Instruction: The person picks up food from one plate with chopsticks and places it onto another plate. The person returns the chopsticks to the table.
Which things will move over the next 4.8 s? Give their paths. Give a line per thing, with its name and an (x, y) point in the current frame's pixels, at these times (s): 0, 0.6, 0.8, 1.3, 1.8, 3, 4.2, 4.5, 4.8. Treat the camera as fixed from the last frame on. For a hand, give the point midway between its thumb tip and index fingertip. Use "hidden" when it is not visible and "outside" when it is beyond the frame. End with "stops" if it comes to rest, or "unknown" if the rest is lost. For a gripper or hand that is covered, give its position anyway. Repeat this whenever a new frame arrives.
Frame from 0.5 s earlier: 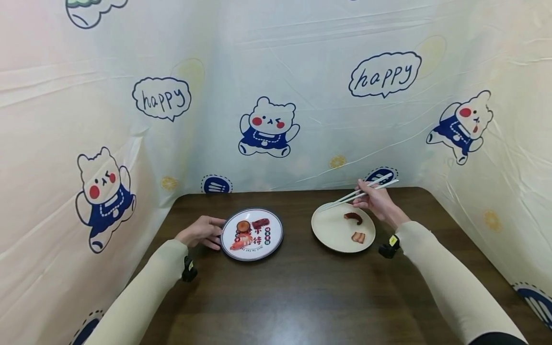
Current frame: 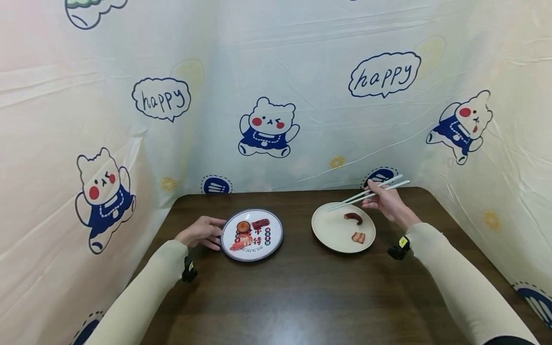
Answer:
pair of pale green chopsticks: (368, 194) (379, 195) (382, 196) (387, 201) (390, 203) (375, 204) stops
curved dark red food piece: (354, 216) (354, 216) (354, 216) (354, 216) (354, 216) (346, 220) stops
right hand: (359, 185) (371, 187) (373, 188) (380, 192) (382, 194) (368, 194) stops

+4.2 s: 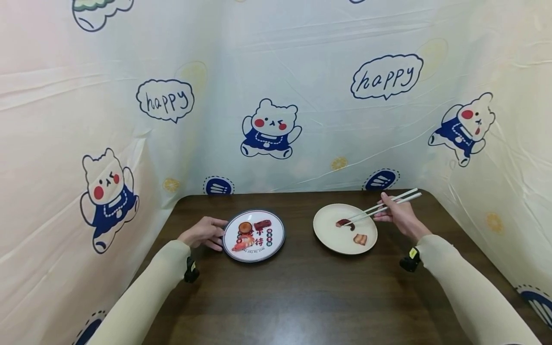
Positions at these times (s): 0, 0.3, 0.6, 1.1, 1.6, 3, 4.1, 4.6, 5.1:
pair of pale green chopsticks: (380, 207) (379, 207) (378, 206) (378, 206) (376, 199) (369, 194) (358, 195) (350, 194) (342, 194)
curved dark red food piece: (347, 222) (345, 223) (345, 223) (345, 221) (344, 216) (339, 213) (327, 212) (319, 211) (314, 212)
right hand: (373, 199) (372, 199) (371, 198) (372, 197) (371, 191) (363, 186) (351, 187) (343, 186) (337, 185)

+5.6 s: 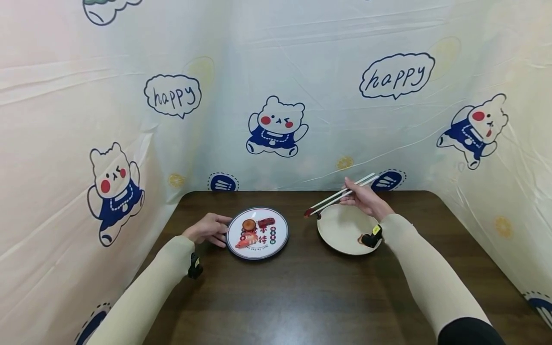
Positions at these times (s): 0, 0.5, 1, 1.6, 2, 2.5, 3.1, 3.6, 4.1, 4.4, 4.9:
pair of pale green chopsticks: (341, 194) (334, 193) (325, 196) (316, 201) (308, 201) (301, 205) (295, 207) stops
curved dark red food piece: (312, 212) (305, 212) (296, 216) (287, 218) (279, 218) (272, 223) (266, 226) stops
right hand: (336, 185) (328, 185) (319, 188) (310, 191) (302, 192) (294, 196) (288, 199) stops

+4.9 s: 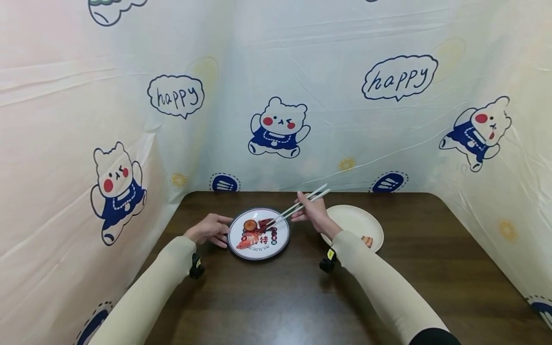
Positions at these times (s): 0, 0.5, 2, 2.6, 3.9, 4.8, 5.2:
pair of pale green chopsticks: (297, 207) (310, 202) (367, 204) (387, 210) (408, 223) (407, 225) (398, 222)
right hand: (289, 197) (302, 193) (357, 195) (375, 202) (397, 215) (395, 217) (385, 214)

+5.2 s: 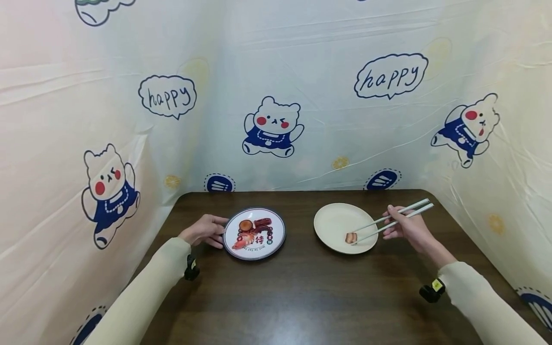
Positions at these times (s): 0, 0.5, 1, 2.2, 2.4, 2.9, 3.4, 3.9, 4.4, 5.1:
pair of pale green chopsticks: (391, 219) (392, 221) (390, 223) (390, 217) (389, 212) (388, 203) (386, 202) (386, 202) (381, 200) (372, 194)
striped pork belly piece: (351, 238) (351, 238) (351, 238) (349, 232) (350, 227) (351, 218) (349, 219) (349, 217) (344, 215) (335, 207)
right hand: (378, 211) (378, 211) (378, 214) (382, 209) (382, 204) (381, 195) (379, 194) (380, 194) (375, 192) (366, 187)

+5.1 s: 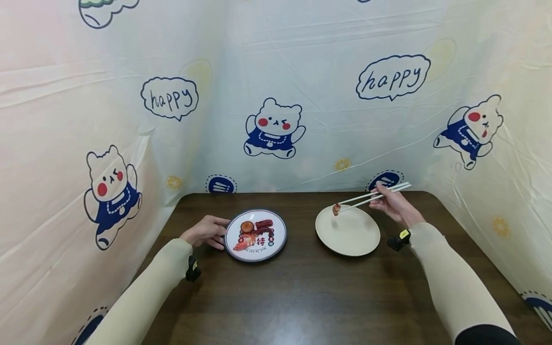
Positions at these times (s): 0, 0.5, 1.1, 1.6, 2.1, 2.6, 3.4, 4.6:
pair of pale green chopsticks: (373, 196) (364, 195) (354, 195) (344, 196) (336, 198) (325, 197) (314, 201) (299, 207)
striped pork belly piece: (336, 209) (327, 209) (318, 210) (309, 212) (302, 213) (292, 215) (282, 222) (269, 232)
right hand: (368, 188) (358, 187) (348, 186) (337, 187) (330, 187) (320, 187) (306, 193) (290, 199)

